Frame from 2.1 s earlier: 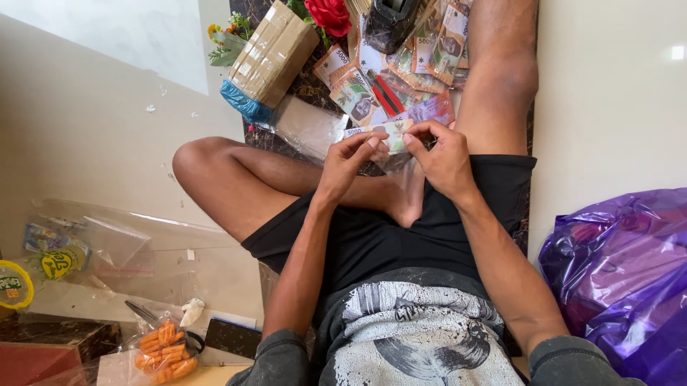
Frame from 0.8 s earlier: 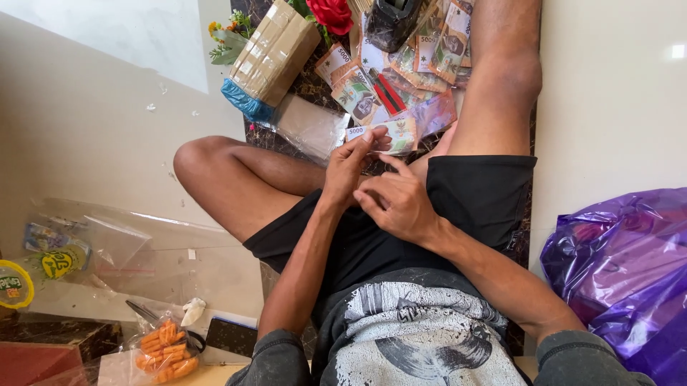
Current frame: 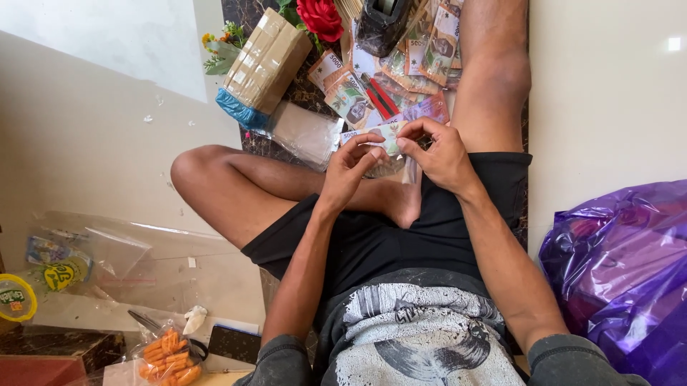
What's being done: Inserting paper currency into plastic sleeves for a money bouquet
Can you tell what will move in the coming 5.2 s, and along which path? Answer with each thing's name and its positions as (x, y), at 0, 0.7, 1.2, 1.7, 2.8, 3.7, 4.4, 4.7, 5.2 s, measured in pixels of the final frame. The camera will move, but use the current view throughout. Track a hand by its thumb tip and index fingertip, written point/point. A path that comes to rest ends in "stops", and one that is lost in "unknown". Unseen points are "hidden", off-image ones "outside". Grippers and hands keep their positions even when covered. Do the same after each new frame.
clear plastic sleeve: (391, 159) (391, 143) (390, 143) (390, 143) (391, 144) (392, 145) (393, 151) (393, 144) (392, 144)
right hand: (393, 141)/(396, 132) (366, 195)/(370, 191) (358, 202)/(362, 194) (355, 203)/(362, 196) (353, 212)/(356, 206) (351, 205)/(359, 199) (348, 223)/(349, 219) (354, 204)/(361, 198) (351, 213)/(357, 207)

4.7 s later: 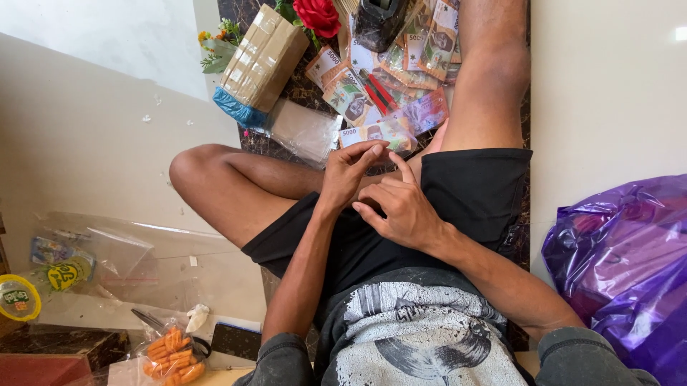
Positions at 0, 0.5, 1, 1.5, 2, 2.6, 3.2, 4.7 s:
clear plastic sleeve: (392, 142) (392, 141) (393, 141) (391, 141) (394, 141) (401, 152) (401, 147) (386, 146)
left hand: (382, 147)/(389, 139) (384, 149)/(390, 143) (383, 147)/(390, 139) (383, 149)/(389, 142) (386, 148)/(391, 139) (393, 153)/(399, 145) (389, 151)/(397, 144) (376, 145)/(354, 126)
right hand: (353, 202)/(360, 196) (351, 212)/(356, 205) (352, 205)/(359, 198) (350, 212)/(356, 205) (353, 202)/(361, 198) (345, 224)/(352, 216) (351, 214)/(357, 206) (393, 155)/(396, 143)

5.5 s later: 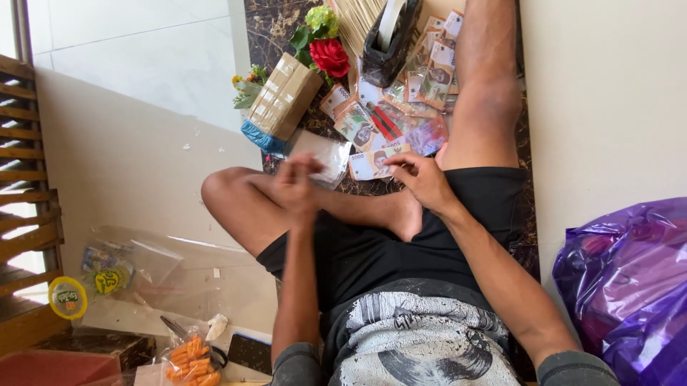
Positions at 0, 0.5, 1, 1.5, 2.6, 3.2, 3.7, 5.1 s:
clear plastic sleeve: (393, 161) (411, 146) (414, 129) (392, 134) (387, 157) stops
left hand: (303, 156)/(311, 160) (170, 168)/(140, 166) outside (375, 171)/(372, 156) (374, 161)/(377, 156) (375, 160)/(378, 152) (377, 166)/(378, 159) (378, 160)/(379, 155)
right hand: (390, 169)/(384, 159) (396, 173)/(386, 162) (398, 151)/(395, 137) (394, 141)/(387, 131) (411, 145)/(434, 122) (387, 173)/(396, 173) (364, 206)/(373, 203) (363, 203)/(373, 200)

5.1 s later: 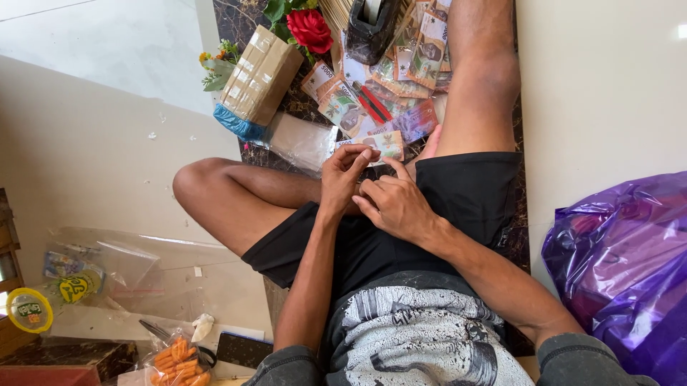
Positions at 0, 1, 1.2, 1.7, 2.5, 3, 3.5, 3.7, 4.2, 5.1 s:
clear plastic sleeve: (378, 150) (382, 145) (373, 155) (385, 163) (384, 164) (384, 164) (382, 173) (382, 174) (369, 154) (353, 156)
left hand: (370, 151)/(371, 146) (362, 148)/(362, 144) (352, 145)/(349, 142) (376, 160)/(383, 156) (381, 161)/(386, 150) (382, 162)/(387, 151) (381, 165)/(388, 153) (380, 163)/(388, 153) (336, 143)/(343, 132) (322, 139)/(325, 127)
right hand: (355, 198)/(366, 195) (379, 164)/(382, 158) (390, 157)/(392, 154) (400, 151)/(404, 146) (361, 190)/(365, 189) (363, 190)/(366, 188) (382, 159)/(384, 150) (384, 156)/(386, 154) (392, 157)/(396, 150) (382, 183)/(381, 179)

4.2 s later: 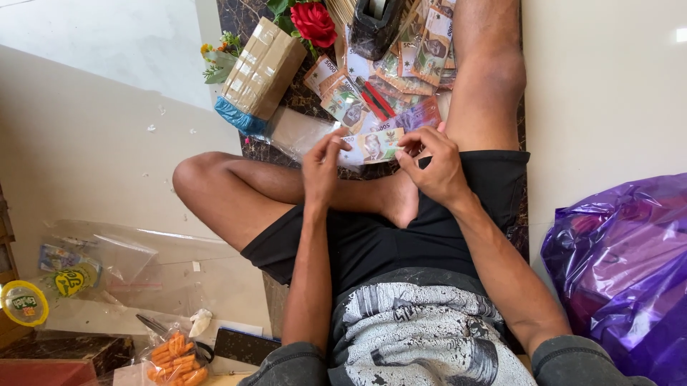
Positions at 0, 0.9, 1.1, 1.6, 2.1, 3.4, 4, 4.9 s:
clear plastic sleeve: (371, 150) (355, 151) (353, 151) (353, 151) (372, 182) (345, 151) (339, 147) (374, 147)
left hand: (338, 138)/(346, 127) (324, 133)/(328, 121) (325, 134)/(329, 122) (323, 134)/(326, 121) (359, 159)/(363, 163) (326, 148)/(334, 138) (321, 145)/(314, 119) (354, 153)/(331, 110)
right hand: (395, 153)/(399, 146) (384, 179)/(383, 175) (381, 175)/(381, 176) (380, 182)/(379, 179) (391, 149)/(388, 139) (533, 155)/(537, 150) (513, 178)/(514, 164) (388, 133)/(389, 127)

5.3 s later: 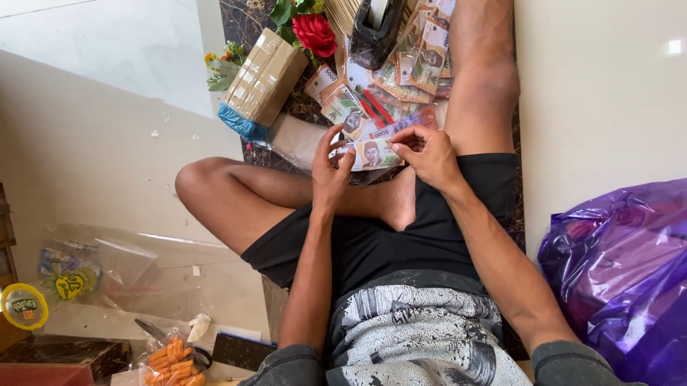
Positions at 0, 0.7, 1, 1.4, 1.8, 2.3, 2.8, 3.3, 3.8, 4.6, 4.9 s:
clear plastic sleeve: (371, 152) (378, 166) (376, 167) (394, 144) (390, 141) (388, 138) (360, 149) (321, 151) (342, 168) (354, 164) (358, 176)
5000 rupiah banknote: (370, 154) (370, 154) (370, 154) (370, 154) (370, 154) (370, 154) (370, 154) (368, 168) (368, 157) (427, 108) (426, 123)
left hand: (353, 152)/(340, 124) (374, 156)/(381, 150) (374, 162)/(379, 160) (280, 139)/(284, 139) (155, 158)/(128, 141) (215, 135)/(206, 117) (341, 127)/(344, 122) (305, 135)/(308, 130) (347, 150)/(347, 146) (347, 151)/(348, 141) (356, 148)/(356, 143)
right hand: (391, 146)/(390, 136) (378, 158)/(380, 148) (376, 164)/(388, 158) (398, 144)/(402, 139) (383, 142)/(394, 153) (393, 136)/(397, 142) (381, 137)/(379, 137) (381, 165)/(386, 149) (383, 152)/(381, 138) (423, 115)/(421, 133) (424, 131)/(438, 132)

